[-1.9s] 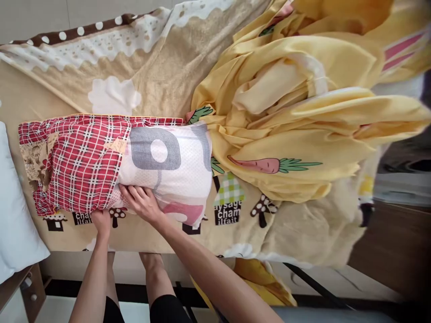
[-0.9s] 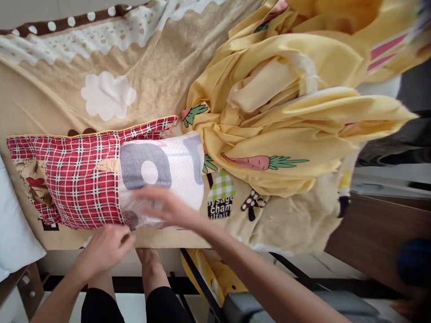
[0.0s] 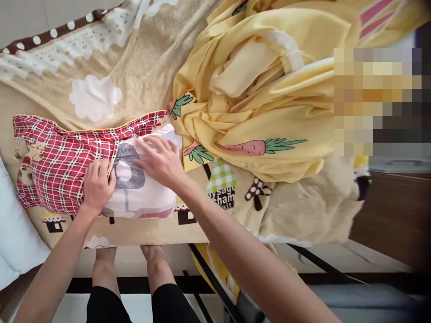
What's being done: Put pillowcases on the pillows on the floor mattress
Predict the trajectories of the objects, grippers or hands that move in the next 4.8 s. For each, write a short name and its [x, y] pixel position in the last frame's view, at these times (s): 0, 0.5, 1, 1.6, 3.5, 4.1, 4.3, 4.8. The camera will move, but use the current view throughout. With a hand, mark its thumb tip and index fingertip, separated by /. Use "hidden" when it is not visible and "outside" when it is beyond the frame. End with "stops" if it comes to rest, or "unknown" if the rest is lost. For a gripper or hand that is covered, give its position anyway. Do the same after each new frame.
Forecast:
red plaid pillowcase: [67, 166] [66, 165] [66, 198] [78, 204] hidden [64, 172] [69, 175] [72, 279]
white pillow with gray and pink pattern: [143, 175] [139, 180] [134, 177] [134, 179] [128, 178] [134, 173] [138, 176] [160, 223]
left hand: [112, 171]/[111, 168] [107, 210]/[110, 212] [134, 231]/[132, 246] [99, 155]/[95, 162] unknown
right hand: [137, 159]/[140, 141] [147, 191]/[145, 176] [145, 176]/[144, 168] [136, 171]/[137, 149] [127, 186]/[131, 176] [146, 185]/[147, 176] [148, 188]/[146, 175] [172, 243]/[170, 232]

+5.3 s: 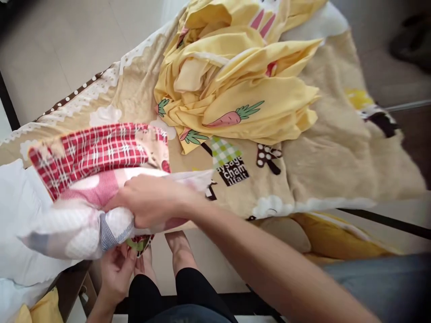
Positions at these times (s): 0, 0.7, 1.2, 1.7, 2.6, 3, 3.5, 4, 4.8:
red plaid pillowcase: [98, 153] [101, 197] [106, 200] [109, 203] [116, 205] [119, 204] [122, 201] [122, 199] [118, 198]
white pillow with gray and pink pattern: [108, 214] [115, 243] [116, 258] [119, 248] [124, 253] [122, 253] [121, 253] stops
left hand: [132, 251]/[126, 263] [84, 249]/[67, 241] [98, 283]/[102, 268] [98, 252]/[100, 245] [105, 249]/[107, 251] [117, 220]/[116, 215] [116, 220]/[119, 221] [112, 212]/[117, 213] [105, 217]/[110, 214]
right hand: [137, 216]/[123, 219] [135, 248]/[113, 219] [121, 270]/[115, 246] [131, 265]/[127, 242] [118, 271]/[115, 268] [119, 273]/[114, 268] [115, 274]/[111, 269] [114, 271]/[111, 266] [110, 276]/[108, 275]

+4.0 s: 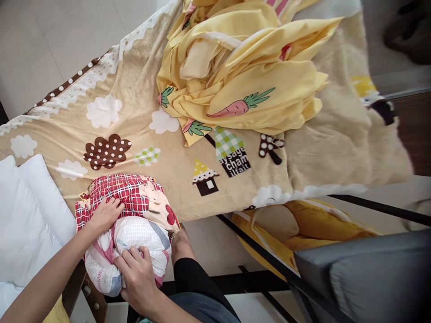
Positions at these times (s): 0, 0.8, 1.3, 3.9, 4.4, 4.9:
red plaid pillowcase: [125, 196] [123, 196] [109, 168] [126, 188] [115, 187] [118, 191]
white pillow with gray and pink pattern: [127, 251] [127, 254] [122, 210] [133, 175] [130, 163] [150, 188]
left hand: [115, 210]/[120, 209] [110, 216]/[115, 213] [86, 190]/[90, 185] [64, 223]/[61, 226] unknown
right hand: [122, 272]/[119, 268] [120, 279]/[118, 279] [96, 221]/[89, 209] [166, 225]/[164, 228] [163, 146]/[165, 154] [195, 195]/[200, 205]

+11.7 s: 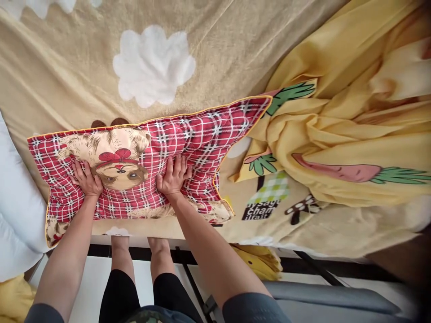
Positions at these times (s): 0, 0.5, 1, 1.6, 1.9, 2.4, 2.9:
right hand: [156, 173]/[165, 157] [157, 175]/[167, 158] [166, 187]/[178, 167] [171, 155]/[185, 132] [168, 153]/[178, 131] [170, 180]/[182, 160] [166, 196]/[175, 182]

